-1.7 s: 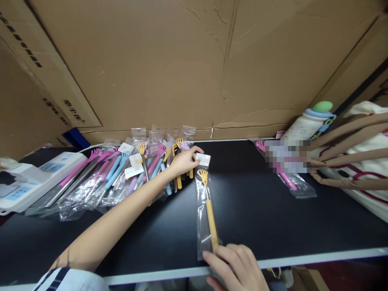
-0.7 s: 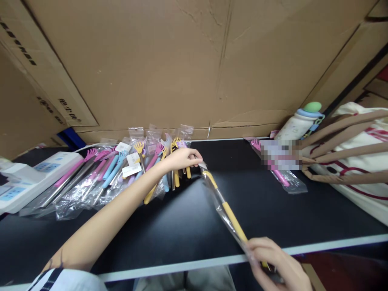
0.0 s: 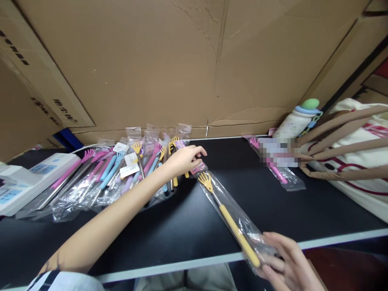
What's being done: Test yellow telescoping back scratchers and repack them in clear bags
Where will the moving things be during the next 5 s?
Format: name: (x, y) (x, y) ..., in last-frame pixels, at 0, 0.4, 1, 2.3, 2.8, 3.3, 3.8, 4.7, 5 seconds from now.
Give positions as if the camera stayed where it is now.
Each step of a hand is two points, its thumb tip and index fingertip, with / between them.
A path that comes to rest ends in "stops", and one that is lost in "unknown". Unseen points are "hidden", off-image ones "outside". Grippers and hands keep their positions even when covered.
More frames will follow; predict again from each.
bagged yellow back scratcher: (227, 216) (225, 216) (221, 204) (201, 197) stops
left hand: (199, 160)/(205, 157) (218, 188)/(224, 188) (240, 255)/(230, 248) (199, 236)/(199, 236) (201, 236)/(199, 230) (200, 231)/(193, 236) (197, 234)/(197, 232) (202, 237)/(201, 233) (201, 235)/(197, 236)

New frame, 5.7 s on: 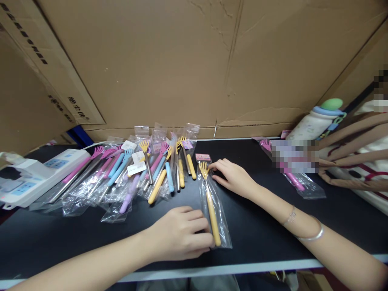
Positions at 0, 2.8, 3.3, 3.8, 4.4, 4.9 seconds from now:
bagged yellow back scratcher: (211, 199) (207, 204) (208, 185) (206, 181) stops
left hand: (209, 242)/(206, 241) (175, 163)/(186, 163) (212, 224)/(214, 211) (208, 219)/(207, 209) (206, 215)/(209, 208) (205, 213)/(209, 207)
right hand: (214, 175)/(210, 171) (265, 157)/(254, 142) (213, 184)/(206, 177) (212, 180)/(205, 174) (209, 182)/(206, 176) (215, 179)/(213, 174)

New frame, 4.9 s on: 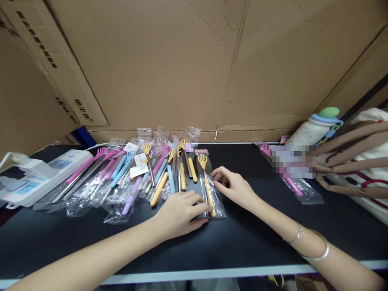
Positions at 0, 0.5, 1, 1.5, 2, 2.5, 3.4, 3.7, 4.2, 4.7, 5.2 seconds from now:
bagged yellow back scratcher: (207, 183) (208, 182) (224, 173) (265, 169) stops
yellow claw on metal shaft: (187, 158) (187, 158) (187, 158) (187, 158) (187, 158) (187, 158) (193, 162) (205, 174) (210, 178) (208, 170) (205, 169)
yellow handle grip: (192, 170) (192, 170) (192, 170) (192, 170) (192, 170) (192, 170) (205, 174) (219, 189) (230, 195) (227, 185) (227, 176)
clear bag with white header: (193, 136) (193, 136) (193, 136) (193, 136) (193, 136) (193, 136) (193, 158) (204, 178) (211, 200) (211, 186) (211, 186)
small purple label card: (189, 148) (189, 148) (189, 148) (189, 148) (189, 148) (189, 148) (191, 152) (201, 162) (208, 170) (209, 165) (209, 165)
yellow claw on metal shaft: (179, 171) (179, 171) (179, 171) (179, 171) (179, 171) (179, 171) (179, 171) (182, 174) (182, 184) (183, 176) (182, 191)
yellow handle grip: (182, 177) (182, 177) (182, 177) (182, 177) (182, 177) (182, 177) (182, 177) (187, 174) (190, 177) stops
left hand: (205, 217)/(210, 211) (207, 216)/(214, 210) (205, 213)/(212, 211) (204, 212)/(212, 211) (204, 212)/(212, 210) (204, 212)/(213, 211) (193, 194)/(195, 188) (204, 212)/(209, 210) (215, 248)/(221, 246) (201, 212)/(212, 208) (183, 181)/(194, 182)
right hand: (216, 183)/(213, 178) (213, 191)/(211, 185) (238, 176)/(231, 175) (275, 173)/(271, 170) (277, 176)/(274, 172) (237, 168)/(232, 166) (206, 180)/(203, 176) (222, 200)/(218, 195) (235, 204)/(227, 197) (230, 191)/(225, 186) (231, 186)/(227, 181)

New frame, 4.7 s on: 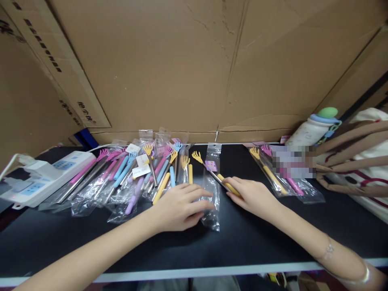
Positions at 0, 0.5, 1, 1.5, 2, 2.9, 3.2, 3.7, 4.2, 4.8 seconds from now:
yellow claw on metal shaft: (209, 171) (206, 169) (205, 169) (207, 166) (208, 167) (208, 167) (206, 169) (208, 169) (205, 169) (227, 154)
yellow handle grip: (228, 185) (228, 176) (229, 176) (228, 172) (229, 173) (232, 179) (232, 180) (238, 186) (231, 180) (231, 184)
clear bag with white header: (212, 186) (212, 186) (212, 186) (212, 186) (212, 186) (212, 186) (214, 186) (203, 180) stops
yellow claw on metal shaft: (184, 176) (184, 191) (171, 188) (168, 179) (162, 181) (176, 162) (170, 174) stops
yellow handle grip: (190, 175) (192, 178) (175, 185) hidden hidden hidden (184, 170) stops
left hand: (203, 211)/(213, 207) (185, 181)/(195, 182) (177, 176)/(177, 180) (172, 174)/(174, 174) (169, 172)/(169, 171) (195, 188)/(198, 185) (208, 216)/(217, 206) (202, 212)/(207, 199) (201, 211)/(207, 199) (199, 210)/(204, 197)
right hand: (230, 191)/(226, 186) (231, 186)/(228, 181) (233, 185)/(229, 180) (225, 180)/(228, 181) (228, 182)/(232, 183) (226, 182)/(231, 183) (226, 183)/(230, 184) (231, 181)/(235, 182) (226, 184)/(232, 186) (246, 164)/(253, 167)

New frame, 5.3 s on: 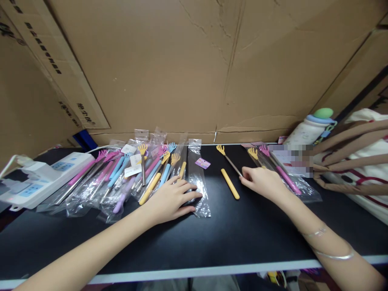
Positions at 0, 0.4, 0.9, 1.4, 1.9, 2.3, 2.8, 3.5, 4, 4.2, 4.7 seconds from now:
yellow claw on metal shaft: (230, 162) (230, 163) (220, 149) (220, 149) (229, 162) (229, 161) (192, 167) (179, 173) (172, 169) stops
yellow handle grip: (230, 184) (230, 184) (230, 184) (230, 184) (230, 184) (230, 184) (230, 184) (229, 184) (218, 167) (214, 163) (216, 167)
small purple label card: (202, 163) (202, 163) (202, 162) (210, 154) stops
left hand: (196, 208)/(202, 197) (193, 201)/(198, 192) (196, 205)/(203, 199) (199, 213)/(205, 201) (201, 218)/(210, 203) (201, 212)/(209, 203) (192, 187)/(198, 188) (180, 176)/(185, 171) (173, 170)/(178, 167) stops
right hand: (242, 177)/(250, 182) (239, 171)/(241, 174) (215, 167)/(209, 165) (214, 160)/(211, 156) (235, 169)/(238, 171) (237, 172)/(235, 170) (219, 178)/(221, 182) (225, 176)/(231, 174) (219, 169)/(218, 166) (214, 166)/(212, 164) (216, 169)/(214, 167)

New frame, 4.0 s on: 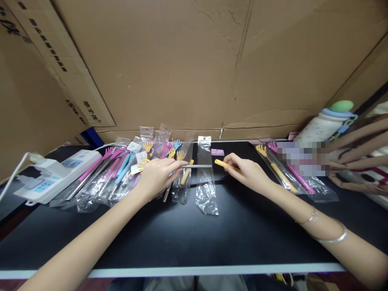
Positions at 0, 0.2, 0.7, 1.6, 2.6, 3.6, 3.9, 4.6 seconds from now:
yellow claw on metal shaft: (179, 167) (178, 167) (179, 168) (183, 170) (182, 169) (184, 171) (188, 176) (181, 168)
yellow handle grip: (226, 165) (222, 161) (224, 165) (226, 170) (228, 169) (228, 175) (230, 178) (227, 170)
left hand: (180, 168)/(184, 165) (180, 168)/(185, 165) (180, 168)/(184, 165) (184, 173)/(188, 166) (184, 172)/(182, 166) (181, 169)/(179, 168) (185, 173)/(184, 173) (182, 169)/(180, 164)
right hand: (227, 167)/(226, 164) (222, 164)/(219, 162) (223, 167)/(221, 165) (226, 171)/(221, 170) (229, 172)/(227, 169) (228, 172)/(227, 180) (228, 175)/(226, 179) (231, 174)/(229, 171)

